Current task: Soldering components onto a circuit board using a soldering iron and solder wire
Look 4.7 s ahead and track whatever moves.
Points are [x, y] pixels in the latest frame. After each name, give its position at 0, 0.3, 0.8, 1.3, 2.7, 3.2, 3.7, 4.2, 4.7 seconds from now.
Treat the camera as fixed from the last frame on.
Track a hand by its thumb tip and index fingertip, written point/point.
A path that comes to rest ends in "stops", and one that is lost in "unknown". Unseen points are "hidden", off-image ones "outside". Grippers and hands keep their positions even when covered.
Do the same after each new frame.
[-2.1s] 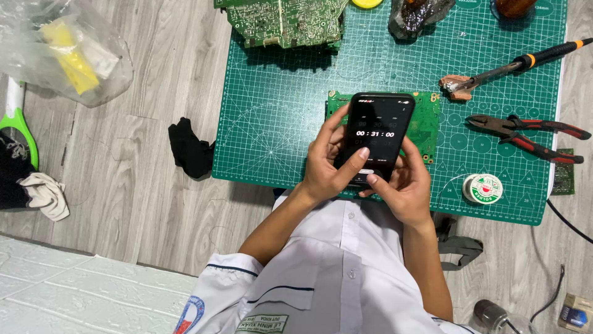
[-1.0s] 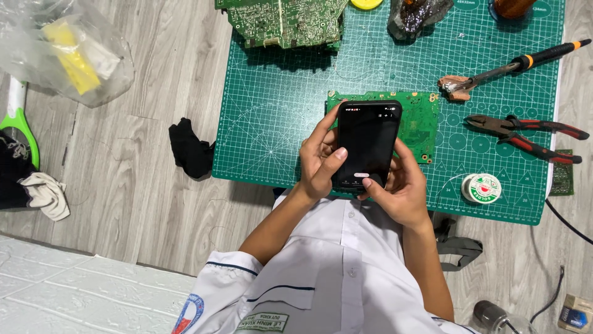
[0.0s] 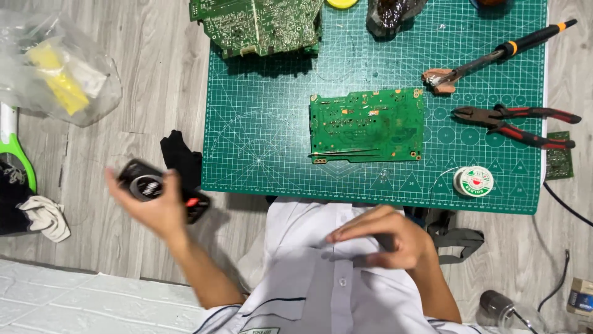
black smartphone: [162, 190] [177, 218] [183, 203] stops
white spool of solder wire: [473, 181] [473, 181] [473, 181] [473, 181] [393, 205] [285, 164] [316, 197] [263, 190] [273, 143]
left hand: [177, 171]/[112, 169] [187, 207]/[147, 205] [166, 194]/[138, 193] [178, 175]/[163, 175] [359, 219]/[366, 203] [282, 171]/[284, 158] [341, 206]/[343, 200] [281, 183]/[288, 184] [299, 140]/[303, 134]
right hand: [367, 265]/[338, 243] [345, 227]/[333, 210] [334, 196]/[340, 199] [330, 186]/[333, 185] [397, 221]/[403, 191] [447, 182]/[443, 170] [346, 214]/[352, 196] [385, 196]/[382, 196] [438, 163]/[445, 156]

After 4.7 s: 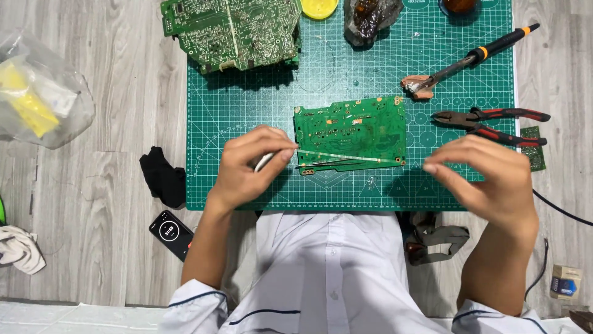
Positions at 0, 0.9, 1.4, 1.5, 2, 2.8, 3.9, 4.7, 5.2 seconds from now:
white spool of solder wire: [264, 161] [277, 105] [275, 110] [273, 107] [271, 109] [263, 105] [268, 281] [271, 106] [275, 103]
black and orange soldering iron: [473, 57] [473, 57] [473, 57] [473, 57] [473, 57] [480, 53] [467, 62] [432, 65] [437, 70]
left hand: [291, 155]/[294, 150] [310, 108]/[311, 92] [304, 113]/[303, 109] [294, 100]/[296, 96] [294, 101]/[292, 96] [287, 108]/[285, 102] [352, 258]/[337, 250] [303, 102]/[306, 92] [292, 104]/[304, 91]
right hand: [427, 172]/[433, 166] [362, 133]/[361, 130] [353, 154]/[357, 153] [368, 158]/[368, 154] [520, 37]/[506, 71] [509, 36]/[496, 54] [511, 40]/[500, 54] [487, 40]/[473, 55] [466, 52]/[467, 59]

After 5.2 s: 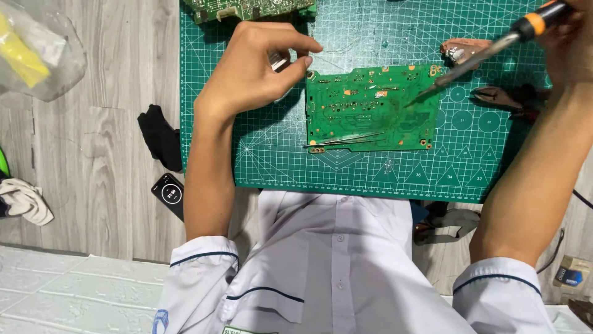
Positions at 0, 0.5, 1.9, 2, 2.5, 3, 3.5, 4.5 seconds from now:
white spool of solder wire: [280, 62] [286, 64] [289, 67] stops
black and orange soldering iron: [518, 33] [474, 39] [459, 41] [459, 42] stops
left hand: [302, 64]/[318, 48] [322, 66]/[322, 64] [323, 67]/[322, 66] stops
right hand: outside/[538, 8] outside/[521, 5] outside/[514, 6] outside/[514, 8] outside/[512, 9] outside/[517, 5] outside/[513, 4] outside/[509, 3]

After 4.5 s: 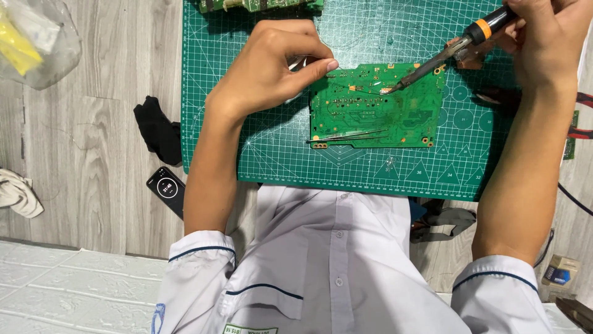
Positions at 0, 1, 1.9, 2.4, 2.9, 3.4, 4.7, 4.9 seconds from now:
white spool of solder wire: [297, 64] [296, 63] [209, 55] [220, 101] [214, 103] stops
black and orange soldering iron: [469, 36] [467, 36] [463, 41] [454, 42] [459, 43] [480, 70] [470, 81] [470, 80]
thin metal tweezers: [345, 137] [345, 137] [345, 137] [345, 137] [348, 138] hidden [355, 90] [356, 92]
left hand: [332, 65]/[331, 64] [331, 64]/[330, 63] [237, 32]/[236, 43] [247, 84]/[243, 80] [337, 143]/[338, 129] [321, 102]/[331, 89] [342, 98]/[348, 82] [348, 95]/[349, 84]
right hand: outside/[515, 3] outside/[513, 0] [511, 0]/[511, 13] [501, 2]/[503, 11] [502, 3]/[507, 3] [539, 39]/[529, 42] [528, 59]/[523, 59] [529, 61]/[523, 60]

